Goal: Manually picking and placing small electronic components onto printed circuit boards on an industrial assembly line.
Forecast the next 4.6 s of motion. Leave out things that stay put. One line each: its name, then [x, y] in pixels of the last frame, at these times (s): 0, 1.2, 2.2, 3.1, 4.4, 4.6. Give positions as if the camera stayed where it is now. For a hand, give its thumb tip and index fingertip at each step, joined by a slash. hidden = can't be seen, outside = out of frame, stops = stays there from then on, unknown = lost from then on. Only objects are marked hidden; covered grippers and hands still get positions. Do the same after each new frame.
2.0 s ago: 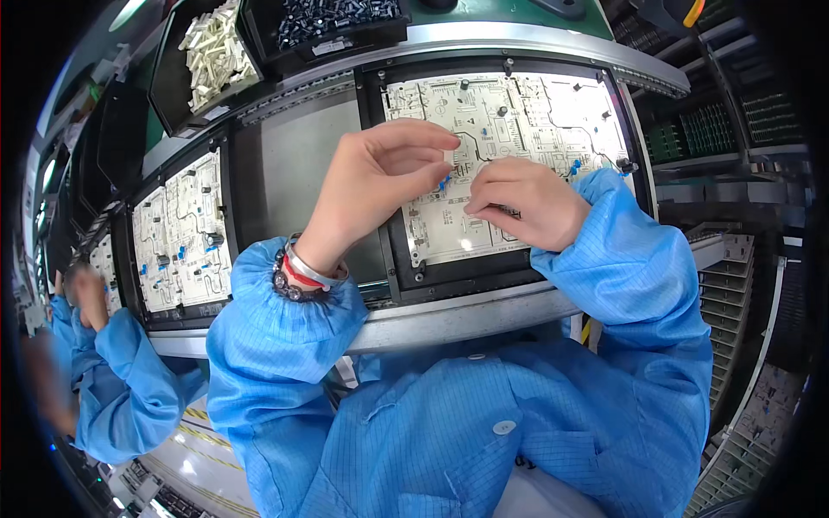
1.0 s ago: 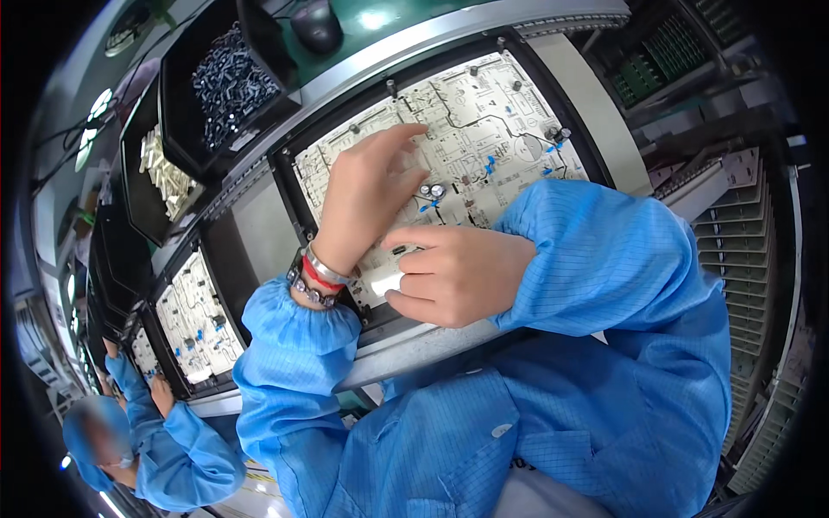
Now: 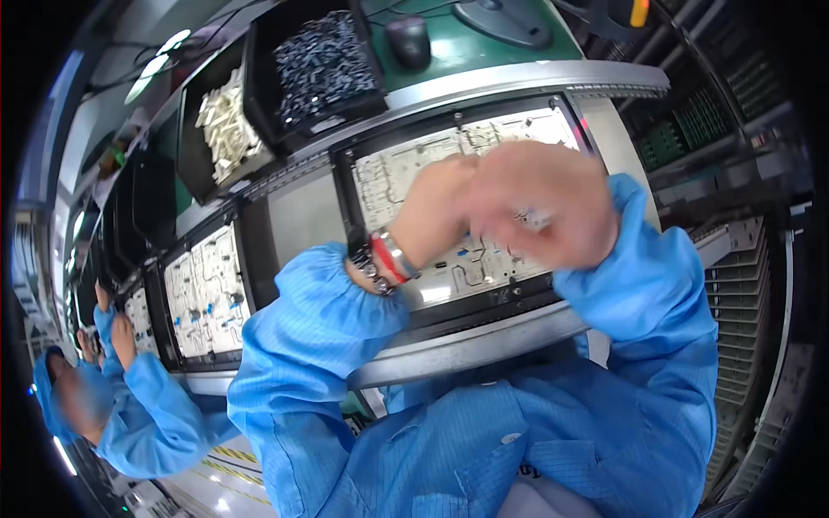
small white connector: hidden hidden [402, 128] [537, 114] hidden hidden
left hand: [475, 203]/[493, 181] [247, 153]/[245, 149] [384, 132]/[403, 104] [529, 118]/[536, 100] [537, 179]/[553, 157] [515, 179]/[533, 161]
right hand: [465, 214]/[446, 202] [389, 66]/[380, 58] [539, 240]/[532, 236] [525, 246]/[518, 236] [678, 176]/[678, 149] [778, 248]/[788, 231]

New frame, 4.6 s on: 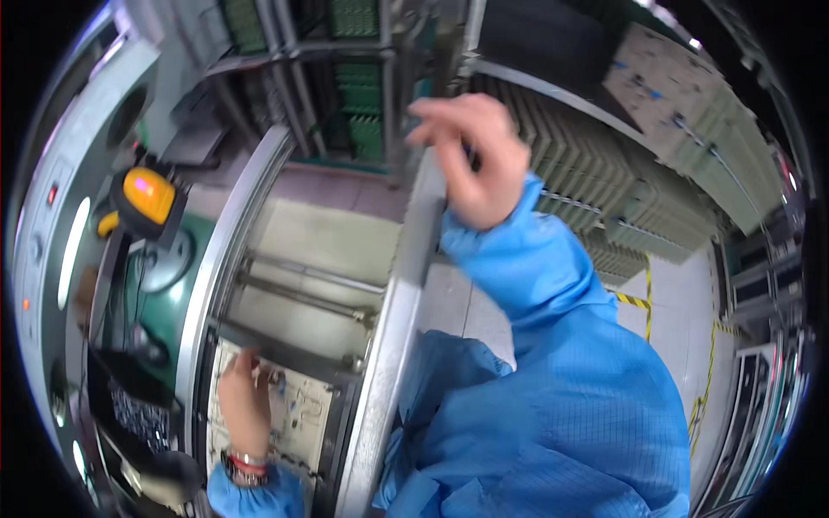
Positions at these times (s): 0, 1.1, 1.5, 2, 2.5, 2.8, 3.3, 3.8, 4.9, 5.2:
cream printed circuit board: [689, 119] [685, 122] [325, 185] [225, 195] [264, 153] [268, 145] [295, 120] hidden [301, 457] [321, 432]
black board carrier tray: hidden hidden hidden outside outside outside outside [321, 363] [341, 392] [355, 378]
left hand: [263, 375]/[256, 354] [343, 388]/[327, 369] [329, 437]/[319, 437] outside outside outside outside [222, 300]/[211, 305] [207, 325]/[224, 320] [187, 353]/[191, 337]
right hand: [446, 135]/[427, 112] [764, 210]/[756, 185] [439, 123]/[421, 127] [301, 130]/[293, 139] [333, 113]/[322, 119] [336, 110]/[323, 117] [376, 103]/[369, 104] unknown

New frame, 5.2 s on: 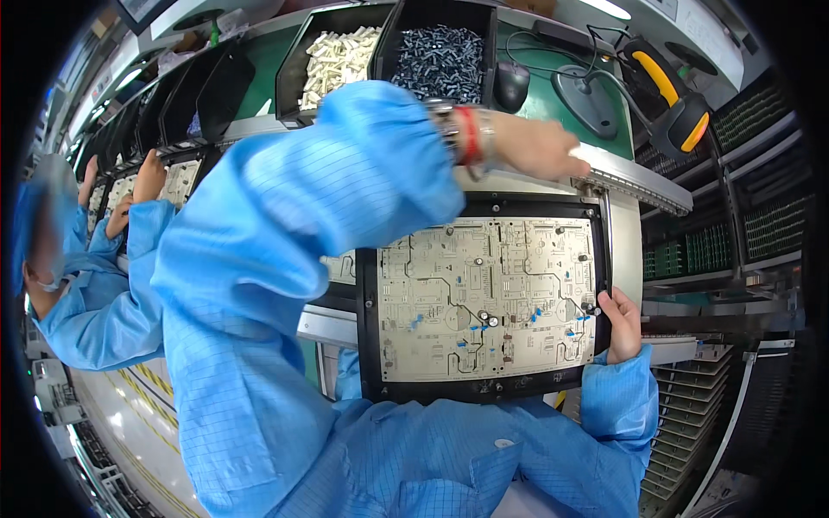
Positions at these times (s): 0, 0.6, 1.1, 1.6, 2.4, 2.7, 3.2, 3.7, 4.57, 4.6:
cream printed circuit board: [487, 300] [560, 252] [550, 241] [552, 243] [538, 243] [539, 242] stops
black board carrier tray: [486, 300] [553, 255] [544, 243] [548, 245] [530, 247] [533, 247] [536, 247] stops
left hand: [585, 170]/[565, 156] [476, 257]/[472, 219] [478, 257]/[457, 214] [478, 280]/[489, 223] [460, 306]/[477, 267] [443, 307]/[473, 268] [448, 309]/[472, 269] [438, 287]/[465, 268] [469, 172]/[479, 164] [471, 172]/[481, 164]
right hand: [605, 295]/[595, 287] [648, 271]/[638, 269] [634, 258]/[627, 254] [649, 290]/[654, 254] [566, 301]/[563, 269] [561, 323]/[552, 304] [571, 304]/[567, 288] [617, 325]/[616, 302] [599, 202]/[592, 183] [588, 193]/[582, 173]

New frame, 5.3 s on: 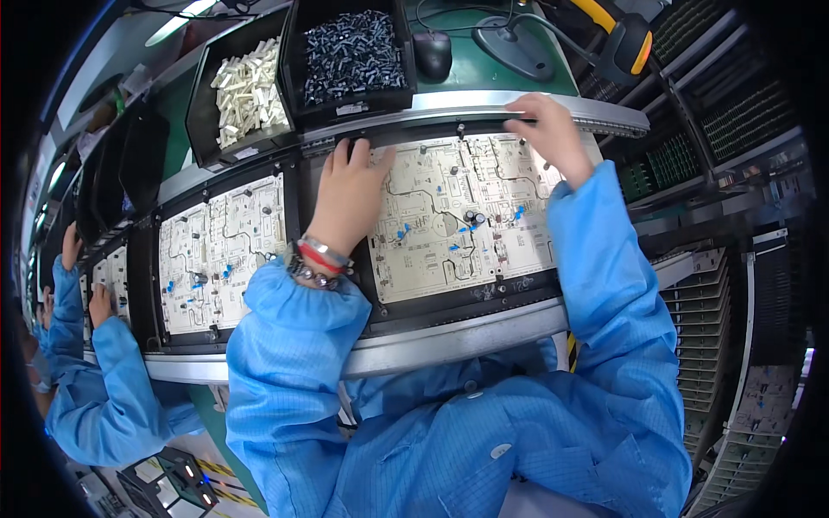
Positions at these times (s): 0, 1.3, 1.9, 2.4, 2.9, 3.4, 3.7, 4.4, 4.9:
cream printed circuit board: [471, 218] [490, 213] stops
black board carrier tray: [471, 223] [489, 218] stops
small white connector: hidden hidden hidden hidden [362, 130] [447, 179] [446, 182] [498, 178] hidden
small black capacitor: hidden hidden hidden [386, 71] [466, 244] [463, 251] stops
left hand: [370, 178]/[388, 149] [392, 182]/[377, 137] [241, 131]/[250, 127] [261, 130]/[259, 126] [348, 137]/[352, 113] [440, 194]/[447, 182] [445, 192]/[450, 178] [491, 199]/[502, 172] [491, 201]/[503, 173]
right hand: [511, 127]/[509, 117] [378, 79]/[368, 72] [383, 73]/[376, 72] [396, 70]/[386, 64] [481, 245]/[472, 239] [475, 257]/[469, 250] [476, 260]/[466, 251] [499, 309]/[483, 298] [505, 306]/[490, 295]

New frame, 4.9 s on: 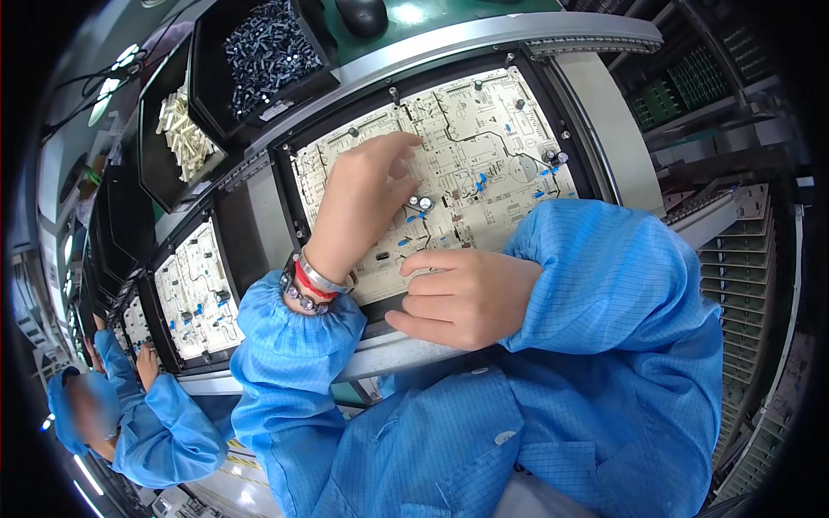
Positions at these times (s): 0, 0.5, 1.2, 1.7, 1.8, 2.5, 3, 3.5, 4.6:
small white connector: hidden hidden hidden [233, 135] [234, 133] [255, 124] [419, 132] [475, 122] [512, 115]
left hand: [409, 182]/[416, 143] [424, 185]/[434, 166] [227, 134]/[231, 127] [231, 136]/[226, 138] [231, 138]/[228, 134] [248, 125]/[255, 111] [393, 143]/[410, 117] [467, 132]/[474, 110] [510, 144]/[514, 105]
right hand: [427, 319]/[399, 314] [298, 155]/[269, 154] [295, 52]/[295, 46] [368, 75]/[363, 65] [426, 108]/[418, 99] [499, 176]/[488, 168] [511, 211]/[508, 206] [510, 214]/[503, 209] [516, 255]/[497, 239]

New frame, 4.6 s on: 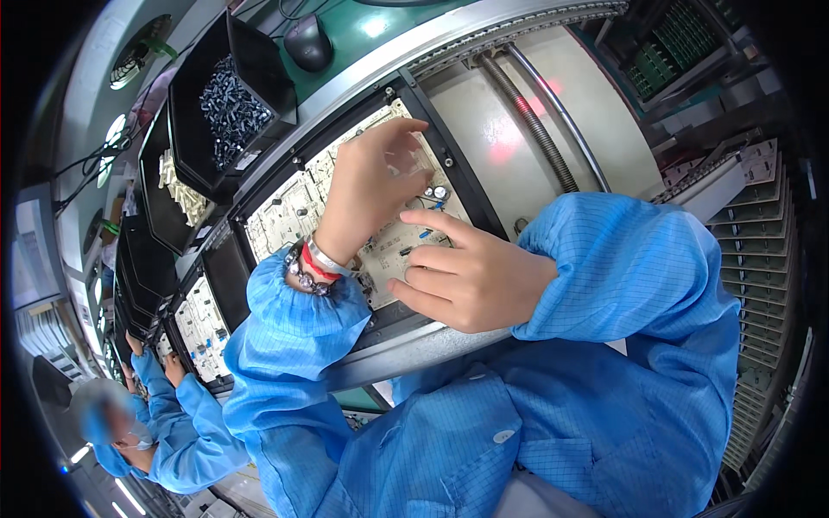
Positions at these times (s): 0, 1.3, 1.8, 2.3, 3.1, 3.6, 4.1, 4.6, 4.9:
black board carrier tray: hidden [376, 446] [376, 446] [376, 446] [376, 446] [393, 453] [346, 514] [374, 401] [481, 272]
left hand: [424, 174]/[423, 131] [463, 91]/[463, 80] [480, 79]/[479, 70] [472, 87]/[469, 78] [326, 438]/[317, 438] [348, 439]/[342, 447] [340, 498]/[325, 508] [313, 499]/[275, 494] [426, 458]/[352, 474]
right hand: [427, 294]/[402, 284] [482, 91]/[463, 79] [503, 74]/[481, 67] [503, 61]/[486, 57] [468, 126]/[471, 103] [414, 153]/[420, 146] [428, 91]/[424, 114] [539, 230]/[474, 208] [666, 140]/[623, 117]

